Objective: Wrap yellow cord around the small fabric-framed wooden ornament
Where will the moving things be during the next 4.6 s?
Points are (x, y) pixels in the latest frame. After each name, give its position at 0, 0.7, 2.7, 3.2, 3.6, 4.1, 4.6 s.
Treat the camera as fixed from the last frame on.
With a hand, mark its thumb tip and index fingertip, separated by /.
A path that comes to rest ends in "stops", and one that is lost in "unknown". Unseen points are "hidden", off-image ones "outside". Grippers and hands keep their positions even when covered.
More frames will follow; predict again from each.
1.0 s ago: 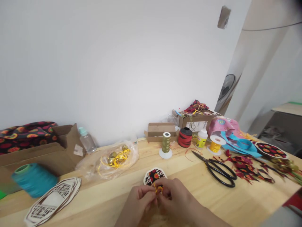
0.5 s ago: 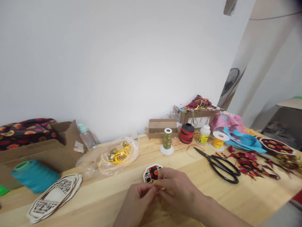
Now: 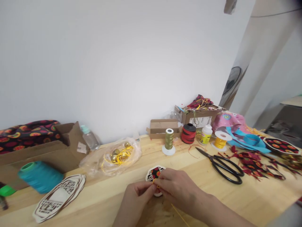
yellow cord: (155, 183) (156, 185) (161, 190) (158, 188) (157, 186) (157, 185) (155, 178)
left hand: (159, 185)/(164, 191) (160, 186)/(159, 183) (160, 189)/(158, 179) (157, 187)/(155, 178) (158, 190)/(161, 190) (158, 186)/(160, 192) (155, 178)/(155, 182)

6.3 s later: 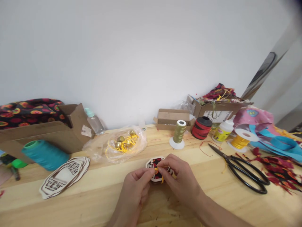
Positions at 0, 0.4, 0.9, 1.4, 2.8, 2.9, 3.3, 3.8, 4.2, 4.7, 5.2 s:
yellow cord: (157, 171) (159, 170) (159, 172) (160, 172) (161, 176) (161, 180) (164, 178) (161, 174) stops
left hand: (154, 168)/(156, 176) (156, 168)/(159, 174) (158, 173)/(161, 173) (157, 174)/(159, 168) (159, 178)/(161, 178) (161, 180)/(164, 182) (163, 178)/(167, 177) (161, 175)/(163, 177) stops
right hand: (161, 168)/(157, 170) (163, 166)/(161, 169) (162, 169)/(158, 172) (163, 167)/(159, 170) (163, 180)/(165, 179) (163, 184)/(167, 175) (164, 177)/(166, 164) (164, 166)/(165, 174) (163, 165)/(163, 173) (165, 164)/(165, 172) (167, 164)/(163, 166)

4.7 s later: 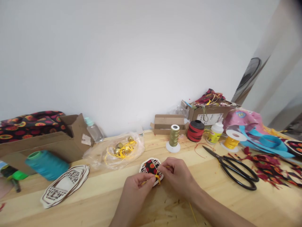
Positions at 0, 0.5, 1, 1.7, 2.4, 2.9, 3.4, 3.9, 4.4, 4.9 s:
left hand: (157, 178)/(159, 180) (157, 179)/(159, 181) (154, 175)/(155, 177) (155, 175)/(159, 176) (155, 176)/(158, 180) (155, 175)/(155, 173) (156, 175)/(153, 169) (158, 177)/(154, 173) (156, 175)/(151, 171) (155, 175)/(151, 170)
right hand: (161, 167)/(162, 175) (162, 167)/(159, 169) (163, 176)/(153, 170) (156, 180)/(149, 177) (158, 177)/(154, 180) (157, 176)/(152, 176) (157, 178)/(153, 178) (162, 176)/(163, 179) (196, 194)/(196, 201) unknown

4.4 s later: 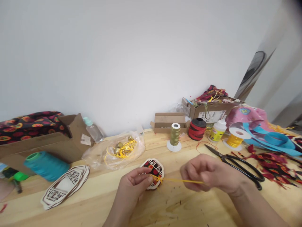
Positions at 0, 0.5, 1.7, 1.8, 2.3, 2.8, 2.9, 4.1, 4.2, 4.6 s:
yellow cord: (160, 179) (157, 181) (157, 179) (157, 178) (156, 177) (155, 174) (155, 173) (159, 176) stops
left hand: (156, 176)/(152, 172) (155, 176)/(151, 171) (158, 177)/(160, 180) (158, 175)/(160, 180) (156, 174)/(158, 176) (153, 171)/(155, 174) (154, 172)/(155, 174) (157, 177)/(158, 178) stops

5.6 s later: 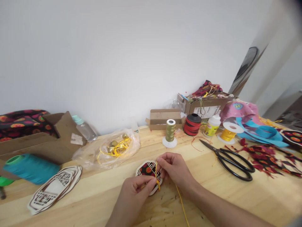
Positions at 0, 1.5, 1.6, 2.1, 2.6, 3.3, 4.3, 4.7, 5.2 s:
fabric-framed wooden ornament: (149, 173) (147, 171) (147, 171) (146, 171) (146, 171) (145, 171) (139, 167) (137, 170) (137, 171)
yellow cord: (157, 181) (152, 178) (151, 179) (152, 179) (154, 177) (153, 175) (149, 174) (149, 176) (149, 177)
left hand: (157, 180)/(161, 188) (151, 178)/(151, 181) (150, 179)/(151, 183) (152, 180)/(153, 183) (154, 179)/(156, 182) (153, 175)/(155, 178) (147, 174)/(154, 182) (146, 174)/(153, 183) (145, 174)/(152, 183)
right hand: (157, 158)/(158, 164) (159, 158)/(160, 165) (159, 158)/(160, 165) (159, 157)/(161, 164) (160, 156)/(161, 162) (164, 157)/(166, 165) (153, 178)/(148, 174) (152, 177)/(148, 174) (152, 177)/(149, 170)

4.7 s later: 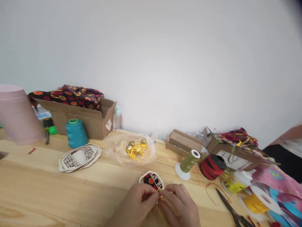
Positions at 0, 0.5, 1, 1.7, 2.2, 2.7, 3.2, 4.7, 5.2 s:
fabric-framed wooden ornament: (151, 182) (151, 183) (152, 184) (155, 184) stops
yellow cord: (161, 197) (161, 198) (159, 195) (161, 193) (165, 193) (162, 191) (163, 192) (166, 193) (163, 193)
left hand: (161, 192)/(163, 207) (161, 192)/(162, 207) (158, 191)/(163, 191) (162, 194)/(161, 184) (164, 191)/(161, 185) (164, 191)/(159, 182) (165, 192)/(161, 184) (160, 195)/(163, 185) (163, 197)/(165, 194)
right hand: (163, 199)/(160, 194) (163, 199)/(162, 190) (163, 198)/(161, 193) (163, 196)/(157, 195) (183, 192)/(179, 195) (211, 222)/outside (163, 194)/(164, 201) (180, 185)/(175, 186) (175, 184)/(172, 186)

